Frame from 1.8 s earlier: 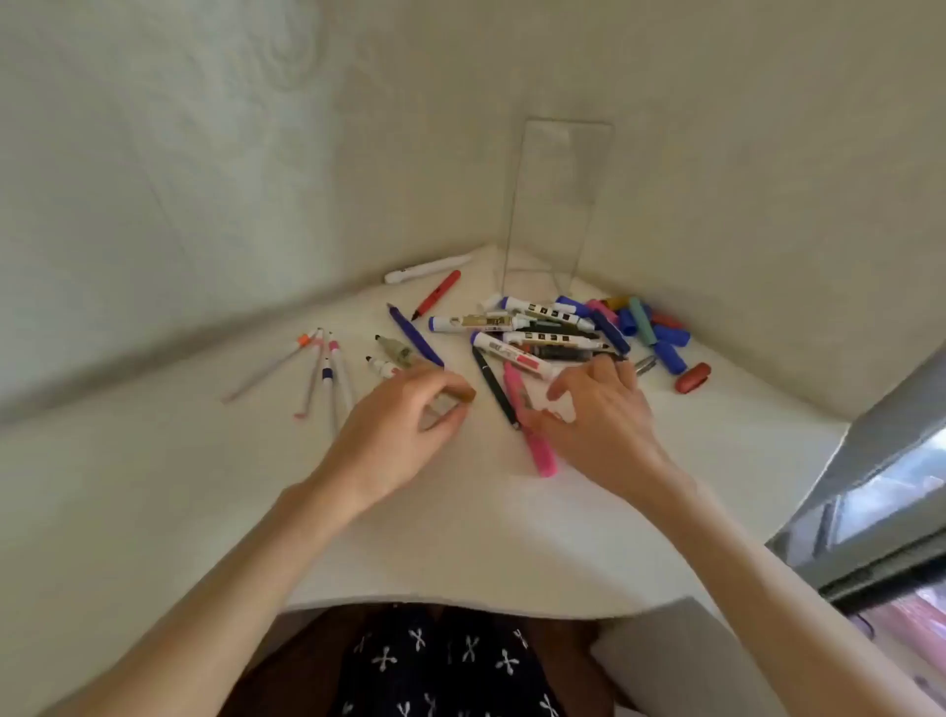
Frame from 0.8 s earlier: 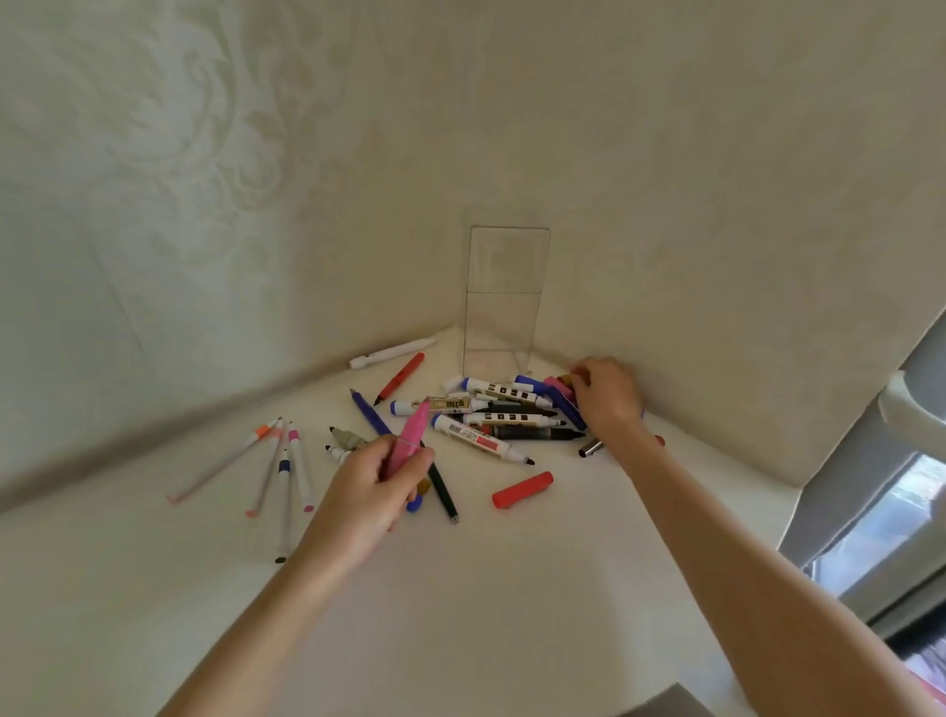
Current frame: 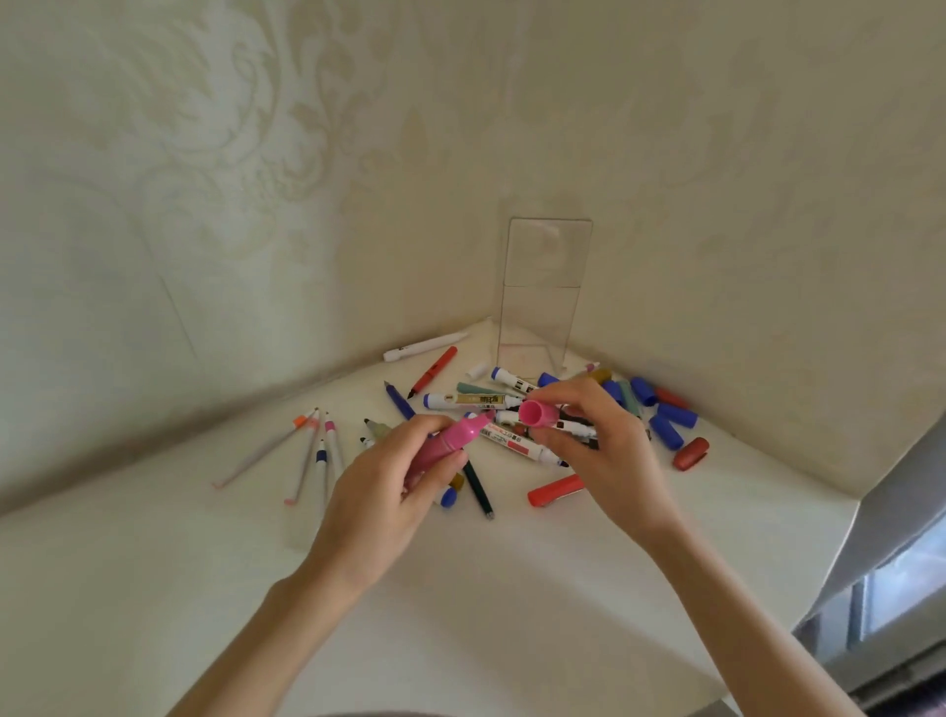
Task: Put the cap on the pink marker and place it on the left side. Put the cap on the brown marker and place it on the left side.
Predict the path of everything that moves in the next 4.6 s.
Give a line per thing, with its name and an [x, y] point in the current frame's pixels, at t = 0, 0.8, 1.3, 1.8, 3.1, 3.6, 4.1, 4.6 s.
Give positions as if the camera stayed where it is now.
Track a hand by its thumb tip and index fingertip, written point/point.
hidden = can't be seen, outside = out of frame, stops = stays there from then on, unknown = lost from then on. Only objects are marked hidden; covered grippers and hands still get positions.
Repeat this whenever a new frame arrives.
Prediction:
pink marker: [440, 448] [393, 503] [350, 524] [296, 491] [175, 496] stops
pink cap: [538, 414] [472, 483] [415, 500] [378, 463] [249, 443] stops
white whiteboard marker: [448, 497] [448, 497] [448, 497] hidden [382, 466] [364, 424] [398, 438] [398, 441]
blue marker cap: [548, 380] [548, 380] [548, 380] [548, 380] [548, 380] [548, 380] [552, 381] [493, 406]
left hand: [477, 452]/[469, 430] [425, 517]/[412, 499] [367, 538]/[361, 511] [334, 512]/[313, 502] [385, 451]/[369, 487] [380, 429]/[377, 449] [412, 441]/[412, 448] [414, 452]/[418, 441]
right hand: [532, 427]/[528, 399] [461, 492]/[441, 458] [386, 516]/[370, 488] [339, 462]/[333, 467] [395, 474]/[422, 455] [528, 401]/[529, 392] [568, 372]/[567, 368] [501, 410]/[481, 397]

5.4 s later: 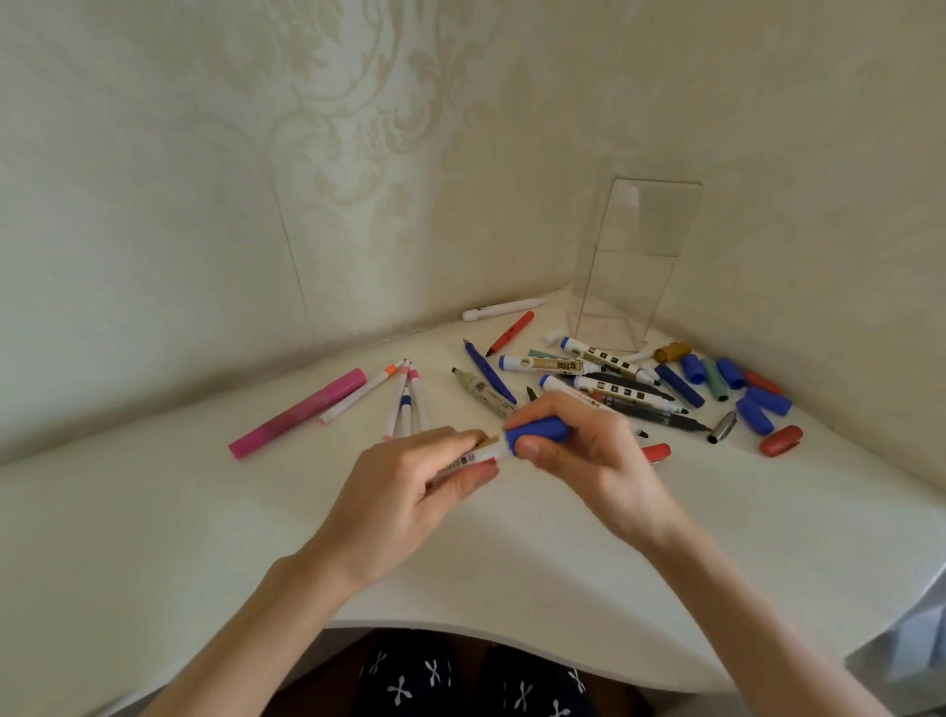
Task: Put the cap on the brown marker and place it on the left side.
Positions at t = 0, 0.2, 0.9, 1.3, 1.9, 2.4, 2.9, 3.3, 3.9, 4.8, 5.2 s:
white whiteboard marker: [473, 457] [464, 468] [291, 383] [302, 397] stops
blue marker cap: [535, 432] [515, 455] [351, 350] [367, 367] stops
golden-brown marker: [485, 395] [485, 395] [485, 395] [485, 395] [511, 340] [541, 374] [523, 391] [518, 394] [474, 411] [423, 391] [354, 342]
golden-brown cap: [671, 352] [671, 352] [671, 352] [668, 352] [639, 351] [607, 350] [570, 354] [540, 371] [517, 403] [466, 395] [377, 340]
left hand: [499, 465]/[501, 447] [479, 488]/[471, 460] [380, 380]/[379, 375] [535, 382]/[486, 363] [482, 379]/[466, 363] [537, 401]/[507, 401] [531, 411]/[505, 407] [526, 403]/[523, 417] [496, 430]/[497, 442] [443, 416]/[438, 404] [356, 358]/[350, 348]
right hand: [508, 443]/[500, 432] [495, 458]/[481, 451] [549, 425]/[535, 412] [686, 332]/[676, 321] [657, 307]/[658, 307] [633, 331]/[592, 346] [592, 338]/[577, 340] [547, 368]/[544, 356] [522, 401]/[525, 382] [479, 373]/[463, 380] [549, 375]/[552, 344]

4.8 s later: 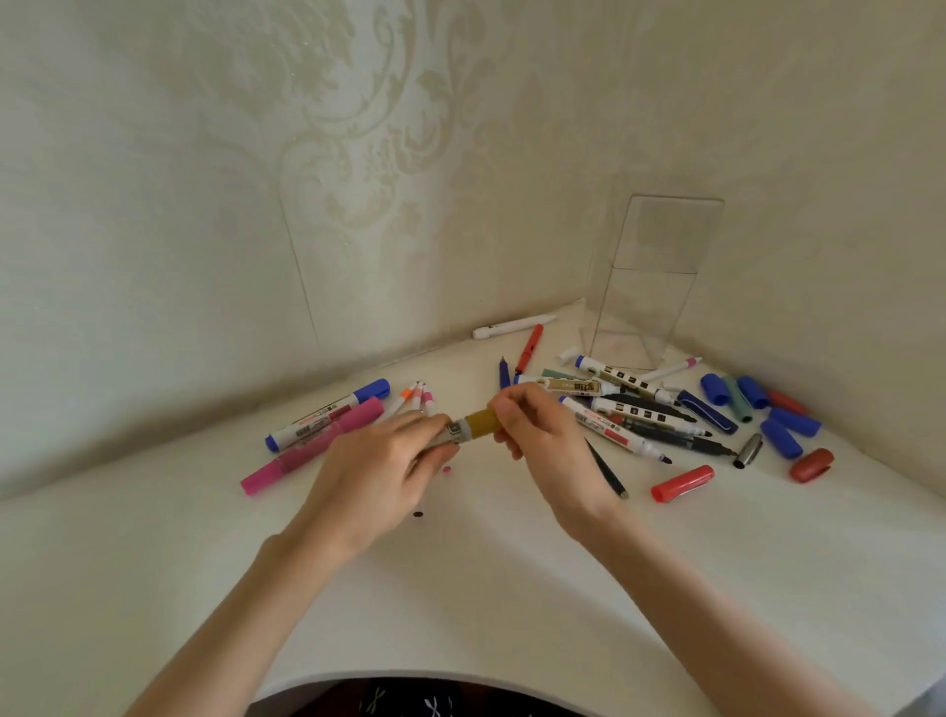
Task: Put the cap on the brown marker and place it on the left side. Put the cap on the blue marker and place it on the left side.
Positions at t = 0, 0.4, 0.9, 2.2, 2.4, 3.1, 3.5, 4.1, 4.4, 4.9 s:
golden-brown marker: [448, 435] [367, 370] [365, 386] stops
golden-brown cap: [483, 423] [387, 363] [398, 374] stops
dark blue pen: [504, 375] [504, 375] [522, 372] [542, 400] [532, 404] [330, 392] [308, 398] stops
dark blue pen cap with clip: [707, 412] [707, 412] [699, 404] [605, 396] [602, 395] [363, 369] [372, 372] stops
white whiteboard marker: [565, 386] [565, 386] [565, 386] [565, 386] [565, 386] [565, 386] [577, 381] [584, 356] [588, 375] [589, 378]
blue marker cap: [714, 389] [714, 389] [714, 389] [714, 389] [714, 389] [714, 389] [714, 389] [698, 333] [657, 327] [649, 330]
left hand: [460, 446]/[454, 432] [367, 381]/[360, 370] [508, 381]/[492, 380] [531, 409]/[537, 394] [538, 412]/[547, 398] [335, 385]/[331, 384] [535, 372]/[551, 360] [564, 369]/[565, 351] [578, 401]/[595, 372] [581, 401]/[598, 375]
right hand: [496, 399]/[480, 406] [568, 399]/[570, 366] [717, 399]/[722, 417] [607, 404]/[587, 383] [584, 405]/[577, 386] [629, 391]/[620, 372] [751, 392]/[737, 378] [689, 344]/[682, 351] [652, 333]/[609, 329] [639, 339]/[603, 347]

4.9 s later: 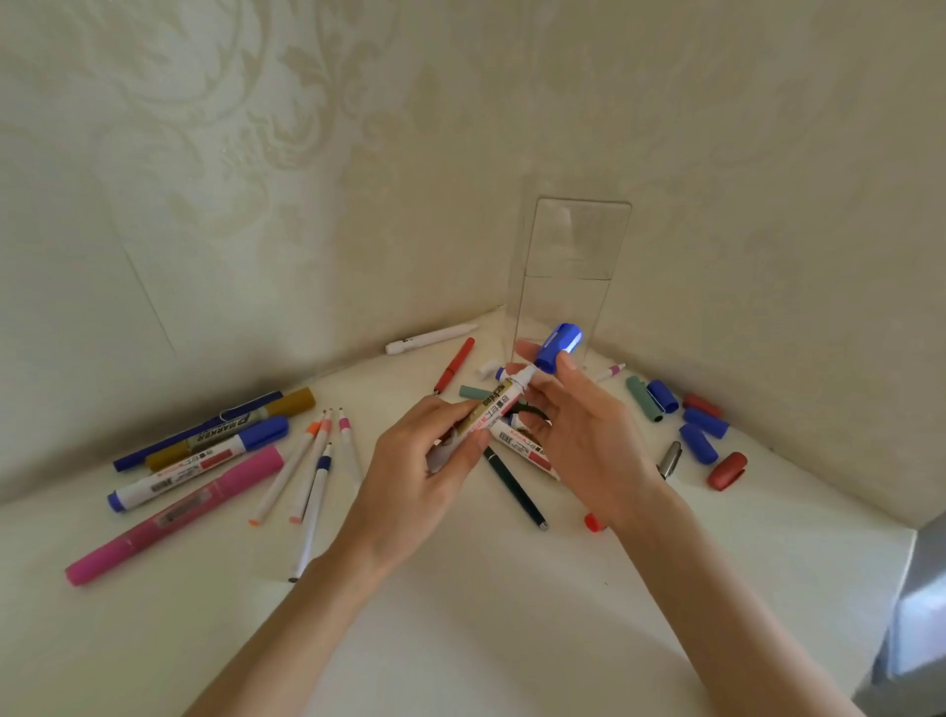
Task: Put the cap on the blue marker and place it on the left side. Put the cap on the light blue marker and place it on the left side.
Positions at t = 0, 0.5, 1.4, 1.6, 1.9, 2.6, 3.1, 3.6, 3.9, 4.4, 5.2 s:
white whiteboard marker: [485, 414] [488, 421] [493, 423] [491, 426] [484, 430] [389, 398] [212, 412] [163, 436] stops
blue marker cap: [557, 347] [546, 350] [562, 369] [557, 371] [542, 380] [442, 361] [248, 392] [244, 402] stops
white whiteboard marker: [528, 448] [528, 448] [528, 448] [528, 448] [528, 448] [528, 448] [528, 448] [561, 471] [563, 441] [471, 389] [453, 428]
blue marker cap: [662, 396] [662, 396] [662, 396] [662, 396] [662, 396] [662, 396] [662, 396] [662, 396] [662, 392] [588, 361] [512, 389]
left hand: [490, 429]/[506, 400] [494, 429]/[514, 413] [494, 431]/[513, 413] [492, 433]/[510, 409] [490, 433]/[508, 409] [386, 407]/[390, 371] [206, 431]/[186, 390] [567, 448]/[583, 431] [567, 436]/[573, 424] [480, 401]/[483, 373] [477, 428]/[492, 404]
right hand: [549, 356]/[512, 367] [537, 369]/[493, 363] [560, 377]/[578, 358] [552, 378]/[575, 361] [537, 386]/[563, 370] [534, 368]/[517, 354] [558, 414]/[543, 401] [729, 407]/[698, 392] [663, 381]/[666, 387] [592, 371]/[583, 339] [519, 389]/[527, 369]

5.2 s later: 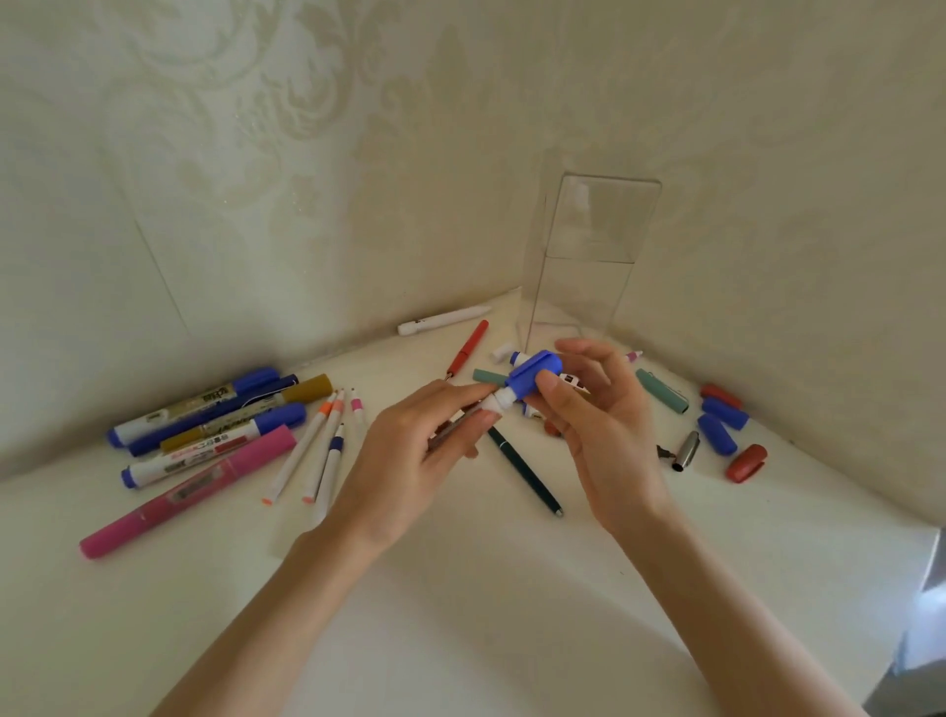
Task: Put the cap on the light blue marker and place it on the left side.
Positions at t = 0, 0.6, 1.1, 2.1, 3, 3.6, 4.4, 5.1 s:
white whiteboard marker: [473, 412] [471, 425] [379, 397] [181, 416] stops
blue marker cap: [534, 374] [523, 387] [428, 364] [265, 386] stops
white whiteboard marker: [569, 381] [569, 381] [576, 384] [588, 388] [525, 381] [480, 407] [485, 416] [403, 453]
blue marker cap: [724, 412] [724, 412] [724, 412] [724, 409] [651, 364] [555, 397] [516, 367] [446, 410]
left hand: [497, 413]/[512, 389] [497, 419]/[498, 415] [401, 386]/[395, 390] [554, 376]/[569, 375] [519, 397]/[522, 365] [471, 420]/[483, 389] [478, 411]/[497, 444] [412, 449]/[409, 465]
right hand: [540, 375]/[549, 354] [529, 389]/[539, 376] [473, 375]/[455, 358] [741, 405]/[714, 397] [633, 381]/[659, 358] [530, 411]/[525, 392] [521, 364]/[501, 337] [479, 413]/[461, 373]

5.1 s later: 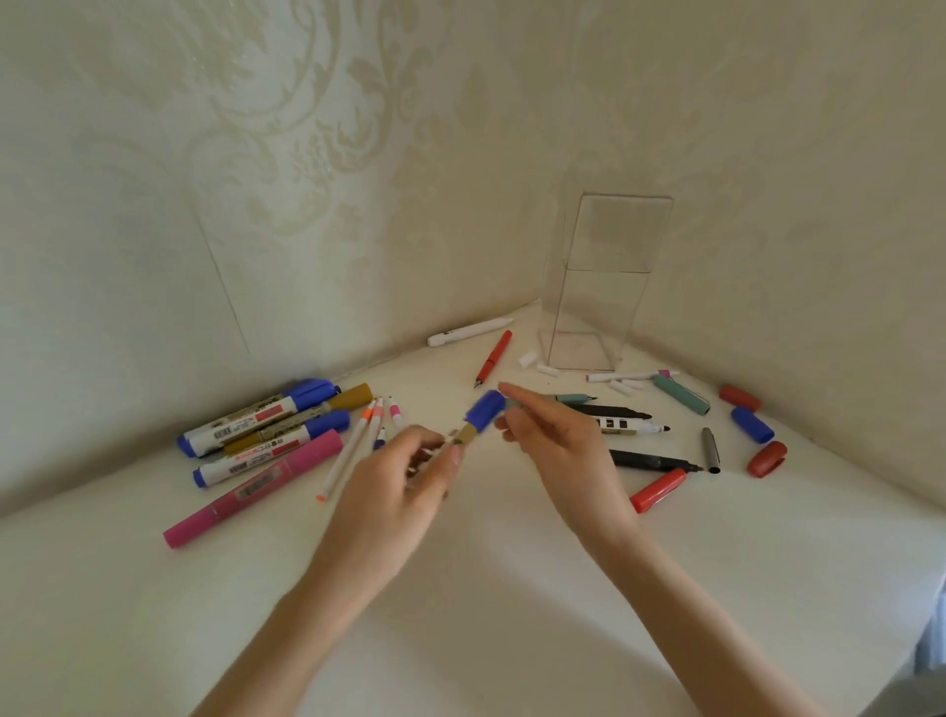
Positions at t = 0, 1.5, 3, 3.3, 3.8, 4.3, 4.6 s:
white whiteboard marker: [448, 448] [248, 436] stops
blue marker cap: [485, 409] [328, 408] stops
light blue pen: [569, 399] [563, 396] [571, 371] [586, 386] [563, 373] [558, 380] [568, 398]
light blue pen cap: [680, 393] [669, 383] [697, 354] [697, 353] [652, 370] [659, 373] [636, 377]
left hand: [455, 446]/[452, 460] [543, 388]/[538, 391] [526, 385]/[531, 374] [534, 406]/[534, 382] [513, 394]/[519, 377] [508, 396]/[512, 373] [532, 415]/[545, 385]
right hand: [513, 413]/[495, 376] [668, 370]/[675, 372] [713, 352]/[718, 343] [713, 354]/[708, 345] [654, 365]/[646, 345] [648, 372]/[644, 358] [619, 384]/[627, 364]

